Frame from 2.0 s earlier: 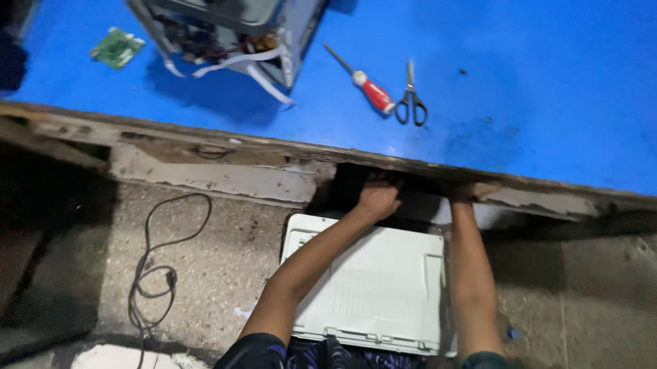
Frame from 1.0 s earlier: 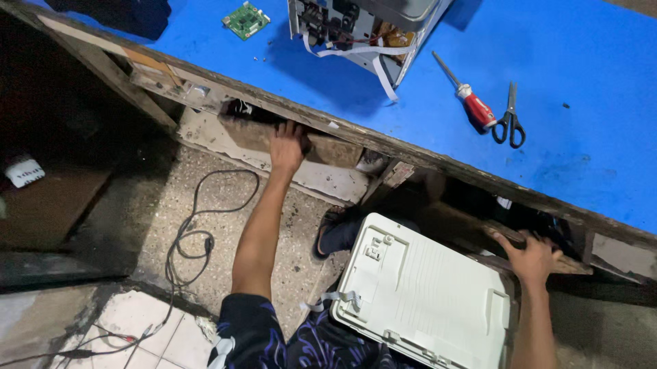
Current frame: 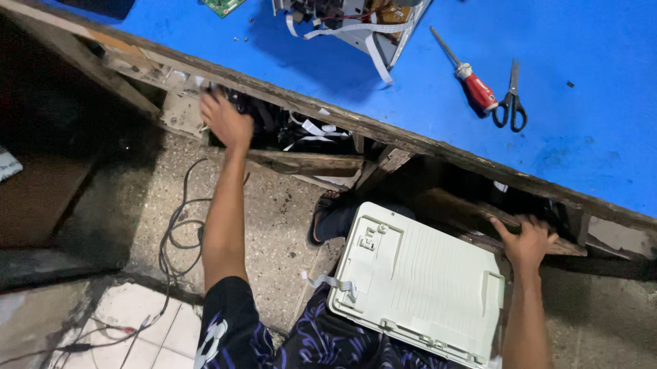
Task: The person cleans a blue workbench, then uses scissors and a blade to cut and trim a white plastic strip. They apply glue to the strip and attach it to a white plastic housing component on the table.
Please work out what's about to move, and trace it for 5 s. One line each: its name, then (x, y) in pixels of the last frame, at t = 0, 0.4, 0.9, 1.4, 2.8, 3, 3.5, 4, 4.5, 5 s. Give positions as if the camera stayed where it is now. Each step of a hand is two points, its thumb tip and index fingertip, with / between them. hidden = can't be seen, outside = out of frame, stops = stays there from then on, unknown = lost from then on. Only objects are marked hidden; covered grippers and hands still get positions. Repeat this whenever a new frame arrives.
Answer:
black-handled scissors: (511, 97) (511, 97) (511, 97) (511, 97) (470, 85) (467, 93) (454, 99) (419, 91) (446, 72) (442, 71)
red-handled screwdriver: (469, 78) (469, 78) (469, 78) (469, 78) (447, 45) (443, 47) (439, 52) (419, 44) stops
white paper sheet: hidden hidden (236, 129) (489, 220) (603, 166) (522, 135) (510, 138) (480, 123) outside (547, 124)
dark wooden drawer: (508, 218) (508, 216) (500, 205) (530, 205) hidden hidden hidden hidden hidden hidden
left hand: (239, 104)/(217, 86) (214, 80)/(202, 73) (196, 145)/(195, 140) (472, 285)/(483, 278) (477, 81)/(467, 80) (481, 98)/(478, 83) (469, 101)/(469, 93) (436, 73)/(434, 69) stops
right hand: (491, 220)/(515, 218) (492, 218)/(516, 213) (484, 188)/(507, 179) (482, 260)/(507, 221) (557, 141)/(559, 131) (497, 131)/(518, 110) (477, 144)/(488, 119) (428, 124)/(453, 94) (620, 160)/outside (503, 126)/(533, 101)

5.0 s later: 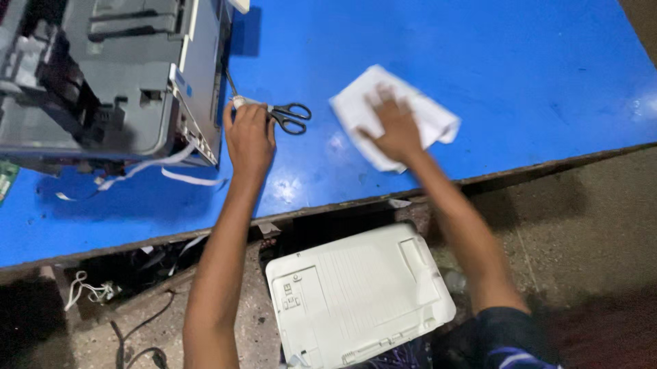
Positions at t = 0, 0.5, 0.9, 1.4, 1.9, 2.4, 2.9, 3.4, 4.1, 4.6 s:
white plastic printer housing: (359, 297) (359, 297) (359, 297) (359, 297) (359, 297) (359, 297) (359, 297) (388, 297) (451, 308) (420, 215)
black-handled scissors: (277, 115) (276, 111) (284, 112) (292, 114) (307, 131) stops
red-handled screwdriver: (239, 105) (245, 101) (252, 105) (255, 110) (279, 136) stops
white paper sheet: (392, 117) (367, 63) (540, 128) (394, 172) (507, 221) (453, 274) (487, 291) outside stops
left hand: (274, 120)/(267, 110) (276, 120)/(268, 107) (281, 117)/(277, 111) (280, 121)/(280, 113) (381, 184)/(373, 164) (472, 256)/(497, 267) (421, 290)/(417, 268) (313, 301)/(296, 285) (363, 336)/(353, 289) (374, 282)/(343, 241)
right hand: (362, 128)/(375, 93) (345, 73)/(357, 39) (494, 115)/(525, 96) (367, 205)/(377, 184) (553, 228)/(531, 210) (497, 320)/(498, 286) (521, 292)/(530, 295) (468, 278)/(469, 261) (550, 304)/(549, 294) (498, 143)/(500, 138)

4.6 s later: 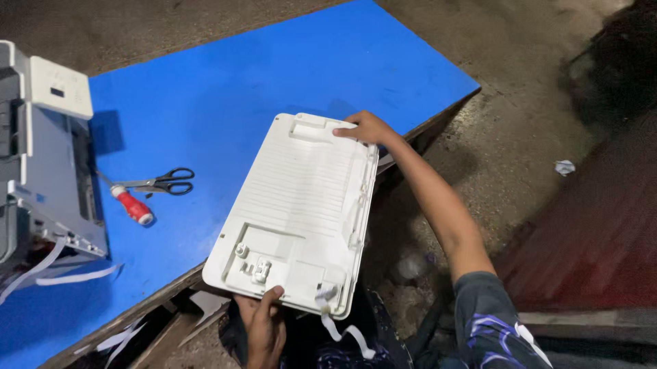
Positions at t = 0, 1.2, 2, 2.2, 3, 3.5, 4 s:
white plastic printer housing: (298, 213) (261, 98) (269, 87) stops
white flat ribbon strip: (344, 330) (304, 162) (303, 158) (309, 163) (312, 159) (318, 161) (318, 157)
left hand: (280, 290)/(243, 267) (256, 145)/(252, 152) (302, 162)/(297, 146) (301, 171)/(304, 156) (305, 178)/(302, 167) (305, 180)/(301, 171) (310, 185)/(306, 175)
right hand: (335, 133)/(340, 129) (308, 170)/(306, 161) (315, 180)/(314, 167) (321, 170)/(318, 163) (311, 173)/(322, 159) (317, 184)/(324, 170) (319, 184)/(325, 171)

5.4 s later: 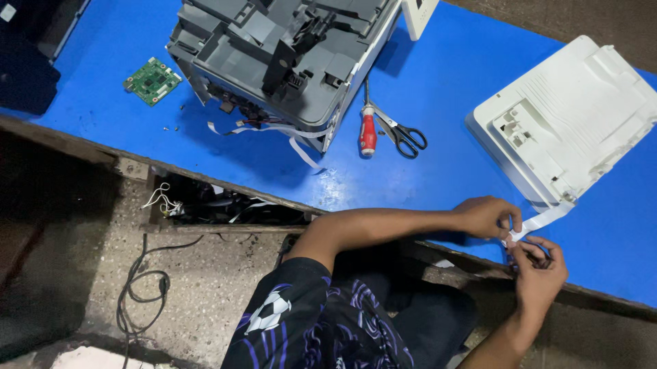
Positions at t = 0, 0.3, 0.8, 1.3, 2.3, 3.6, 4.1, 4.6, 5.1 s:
black-handled scissors: (398, 132) (398, 132) (398, 132) (401, 122) (525, 273) (507, 228) (508, 259) (518, 231) (518, 231)
white flat ribbon strip: (539, 220) (542, 220) (542, 213) (533, 205) (531, 194) (534, 200) (524, 194) (534, 193) (523, 203)
left hand: (503, 238)/(515, 229) (506, 237)/(514, 227) (499, 232)/(509, 226) (509, 212)/(511, 202) (511, 194)/(515, 179) (509, 200)/(509, 176) (504, 188)/(507, 179) (507, 194)/(507, 182) (500, 206)/(507, 190)
right hand: (515, 245)/(530, 239) (513, 242)/(530, 236) (521, 228)/(537, 220) (404, 143)/(403, 127) (508, 301)/(516, 261) (494, 249)/(502, 223) (515, 281)/(528, 262) (522, 212)/(543, 196) (509, 210)/(518, 206)

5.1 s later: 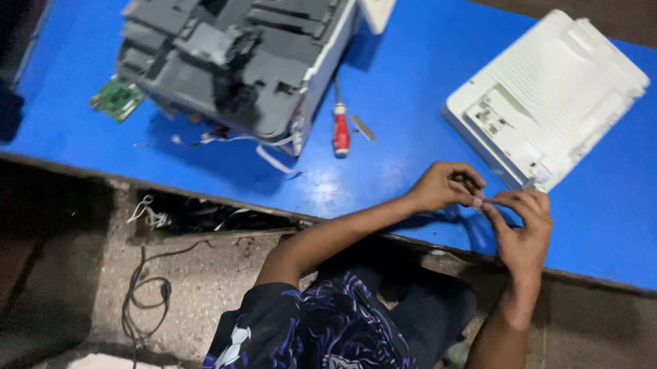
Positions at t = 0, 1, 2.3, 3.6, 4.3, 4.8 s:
white flat ribbon strip: (498, 198) (488, 195) (542, 179) (541, 184) (540, 192) (537, 193)
left hand: (477, 202)/(482, 184) (197, 100)/(183, 101) (533, 188)/(530, 185) (532, 190)/(527, 189) (534, 196)/(530, 194) (535, 191)/(534, 191)
right hand: (485, 205)/(492, 201) (482, 199)/(485, 201) (540, 195)/(537, 189) (536, 196)/(539, 191) (543, 201)/(539, 198) (540, 199)/(544, 195)

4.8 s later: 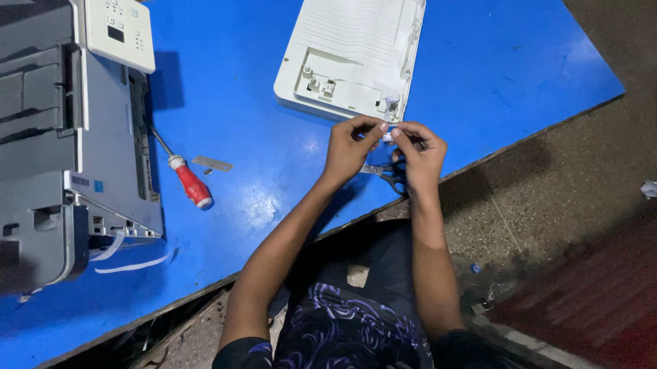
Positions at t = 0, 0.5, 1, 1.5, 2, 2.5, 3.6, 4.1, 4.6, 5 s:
white flat ribbon strip: (389, 127) (390, 122) (390, 124) (395, 127) (397, 130) (397, 133) (398, 134) (400, 137) (402, 139) (404, 141)
small white glue bottle: hidden hidden hidden hidden hidden hidden hidden hidden outside (455, 274)
left hand: (385, 127)/(386, 126) (386, 129)/(384, 109) (388, 133)/(386, 116) (389, 135)/(391, 118) (391, 144)/(388, 140) (395, 157)/(392, 151) (386, 157)/(387, 154) unknown
right hand: (394, 131)/(396, 125) (394, 131)/(403, 117) (396, 131)/(405, 117) (397, 138)/(401, 130) (399, 142)/(419, 120) (402, 154)/(405, 148) (449, 267)/(456, 244) outside outside (434, 271)/(452, 259)

